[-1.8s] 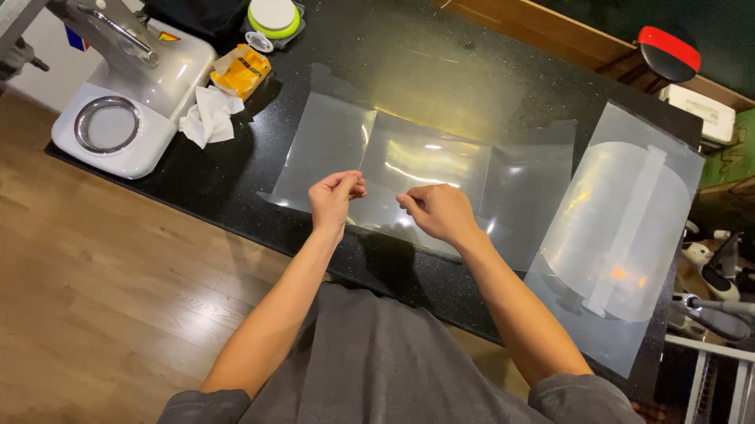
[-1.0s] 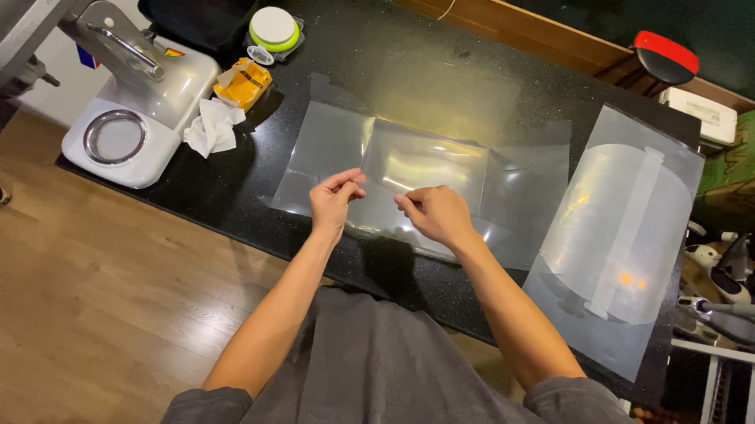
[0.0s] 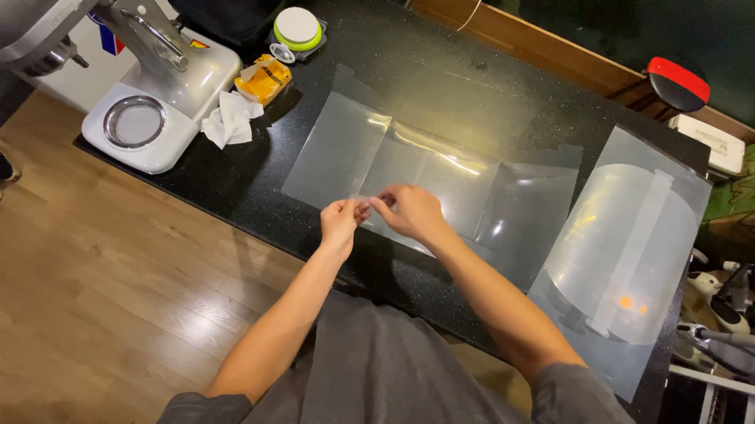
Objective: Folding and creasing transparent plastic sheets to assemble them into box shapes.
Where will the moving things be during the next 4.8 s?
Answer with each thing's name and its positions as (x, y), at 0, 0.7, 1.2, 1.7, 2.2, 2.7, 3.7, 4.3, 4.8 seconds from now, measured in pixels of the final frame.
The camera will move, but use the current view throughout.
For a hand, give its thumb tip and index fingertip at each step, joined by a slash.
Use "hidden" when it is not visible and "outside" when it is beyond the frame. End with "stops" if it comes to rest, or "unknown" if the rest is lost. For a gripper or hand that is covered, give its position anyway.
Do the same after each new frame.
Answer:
clear creased plastic box sheet: (432, 186) (419, 179) (438, 182) (456, 160) (503, 147) (515, 159) (521, 129) (525, 136) (512, 129)
left hand: (354, 198)/(361, 201) (326, 187)/(340, 198) (383, 164)/(388, 164) (413, 110)/(421, 119) (465, 93)/(469, 104) (507, 97)/(499, 108) (599, 5)/(588, 1) (580, 7)/outside outside
right hand: (373, 203)/(381, 201) (394, 161)/(402, 165) (478, 123)/(486, 128) (548, 74)/(594, 24) (497, 76)/(507, 76) (517, 105)/(548, 75) (611, 9)/(626, 35) (604, 34)/(633, 33) (602, 34)/(622, 63)

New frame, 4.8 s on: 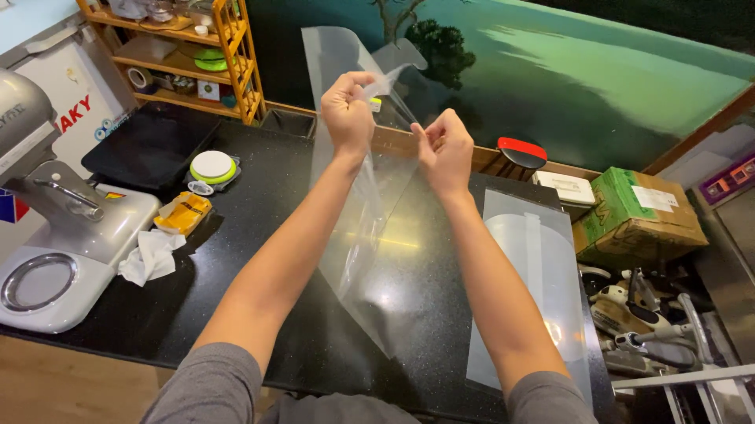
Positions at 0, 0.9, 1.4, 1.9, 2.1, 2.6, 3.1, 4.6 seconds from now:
clear creased plastic box sheet: (383, 194) (361, 204) (368, 203) (378, 170) (383, 171) (407, 157) (412, 161) (366, 148)
thin translucent protective film: (368, 100) (346, 124) (322, 139) (316, 161) (315, 162) (307, 136) (334, 121) (319, 135)
left hand: (356, 90)/(373, 80) (359, 58)/(345, 51) (293, 66)/(299, 71) (292, 145)/(273, 138) (283, 143)/(263, 140) (253, 151)/(248, 151) (324, 119)/(327, 119) (315, 119)/(323, 123)
right hand: (413, 123)/(434, 137) (389, 108)/(415, 134) (435, 101)/(431, 126) (480, 88)/(472, 111) (492, 82)/(486, 102) (544, 82)/(528, 105) (578, 106)/(550, 119) (417, 105)/(423, 122)

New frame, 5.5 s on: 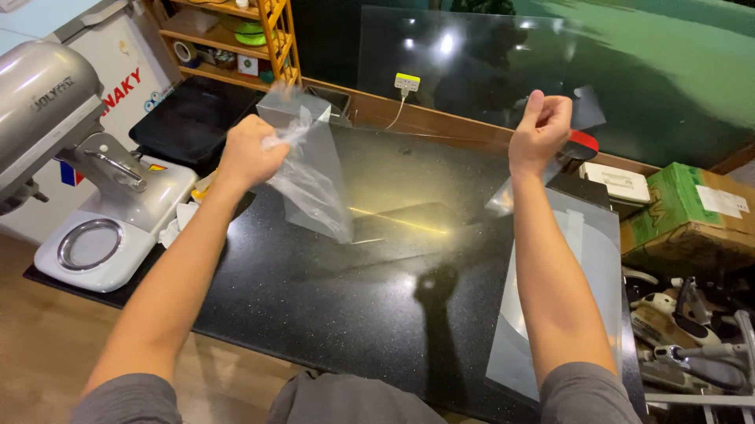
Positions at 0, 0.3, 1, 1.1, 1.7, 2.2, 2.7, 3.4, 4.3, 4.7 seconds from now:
clear creased plastic box sheet: (431, 153) (424, 143) (408, 158) (407, 158) (408, 155) (404, 166) (415, 169) (463, 185) (442, 189) (460, 185)
thin translucent protective film: (301, 159) (286, 140) (353, 120) (354, 110) (336, 78) (338, 73) (270, 139) (253, 253) (352, 270) (361, 261)
left hand: (289, 151)/(278, 143) (255, 116)/(274, 118) (374, 126)/(358, 110) (369, 116)/(357, 106) (331, 72)/(332, 83) (342, 73)/(348, 76) (253, 153)/(235, 125) (234, 260)/(227, 233) (336, 262)/(325, 242) (353, 227)/(363, 234)
right hand: (538, 90)/(536, 112) (534, 100)/(534, 119) (392, 135)/(407, 122) (401, 128)/(416, 119) (412, 123)/(418, 113) (410, 127)/(422, 114) (480, 120)/(506, 96) (539, 148)/(551, 151) (393, 235)/(421, 222) (482, 210)/(520, 203)

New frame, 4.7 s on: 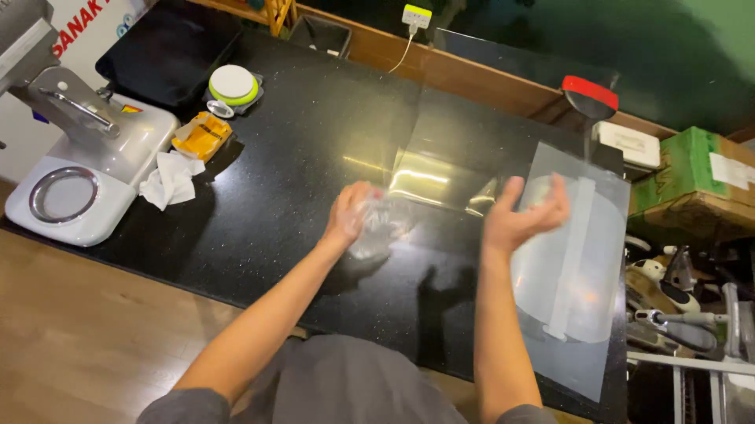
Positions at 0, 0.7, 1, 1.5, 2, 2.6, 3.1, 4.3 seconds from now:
clear creased plastic box sheet: (484, 147) (514, 201) (523, 211) (543, 218) stops
thin translucent protective film: (373, 226) (462, 300) (470, 325) (377, 270) (389, 245) (333, 213) (334, 180) hidden
left hand: (367, 190)/(375, 196) (501, 276)/(463, 223) (503, 309)/(492, 261) (362, 251)/(364, 245) (324, 192)/(344, 235) (335, 224)/(308, 173) (327, 173)/(339, 148) (311, 179)/(320, 182)
right hand: (511, 180)/(555, 175) (599, 167)/(597, 155) (612, 181)/(599, 174) (654, 305)/(635, 267) (488, 318)/(480, 288) (354, 194)/(329, 207) (336, 164)/(312, 140) (379, 195)/(376, 200)

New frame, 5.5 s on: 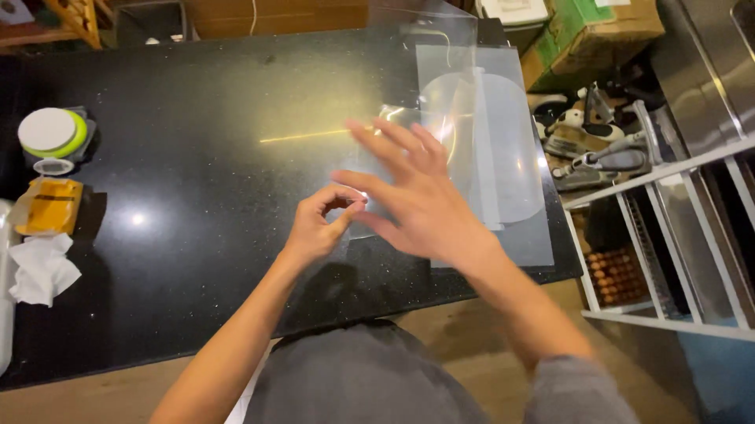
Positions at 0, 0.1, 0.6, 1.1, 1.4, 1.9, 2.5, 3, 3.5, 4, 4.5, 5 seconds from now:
clear creased plastic box sheet: (419, 135) (415, 129) (409, 140) (393, 137) (411, 143) (416, 146) (413, 133) (410, 133) (401, 131) (399, 134) (396, 125) (406, 143)
left hand: (359, 208)/(358, 201) (354, 206)/(352, 200) (340, 206)/(349, 203) (388, 217)/(392, 212) (414, 223)/(419, 208) (420, 214)/(429, 204) (438, 217)/(445, 209) (426, 217)/(440, 200) (412, 215)/(413, 215) (412, 218)/(412, 216) (397, 220)/(397, 202) (370, 183)/(390, 195)
right hand: (360, 218)/(340, 178) (350, 201)/(331, 178) (326, 198)/(317, 190) (394, 232)/(382, 192) (384, 206)/(450, 190) (463, 198)/(473, 205) (440, 218)/(451, 216) (423, 227)/(435, 211) (420, 224)/(412, 219) (419, 222)/(416, 223) (421, 222)/(443, 238) (363, 110)/(373, 58)

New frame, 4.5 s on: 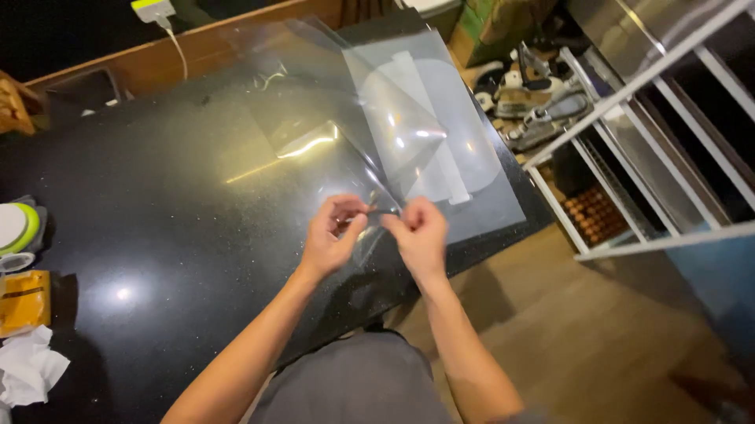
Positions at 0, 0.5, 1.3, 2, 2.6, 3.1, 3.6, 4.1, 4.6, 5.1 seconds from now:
clear creased plastic box sheet: (348, 130) (351, 148) (256, 162) (267, 148) (257, 162) (260, 162) (258, 161) (261, 162) (253, 159) (248, 162)
left hand: (363, 221)/(358, 203) (332, 192)/(356, 198) (97, 120)/(210, 103) (288, 176)/(284, 167) (313, 185)/(310, 166) (322, 183)/(334, 173) (320, 184)/(332, 175) (321, 188)/(333, 177) (316, 190)/(325, 175) (312, 195)/(323, 179)
right hand: (387, 217)/(412, 226) (302, 122)/(298, 70) (385, 173)/(390, 148) (348, 184)/(345, 167) (316, 180)/(317, 178) (317, 189)/(320, 184) (323, 190)/(320, 187) (326, 193)/(322, 191) (319, 196)/(315, 189) (312, 196)/(309, 191)

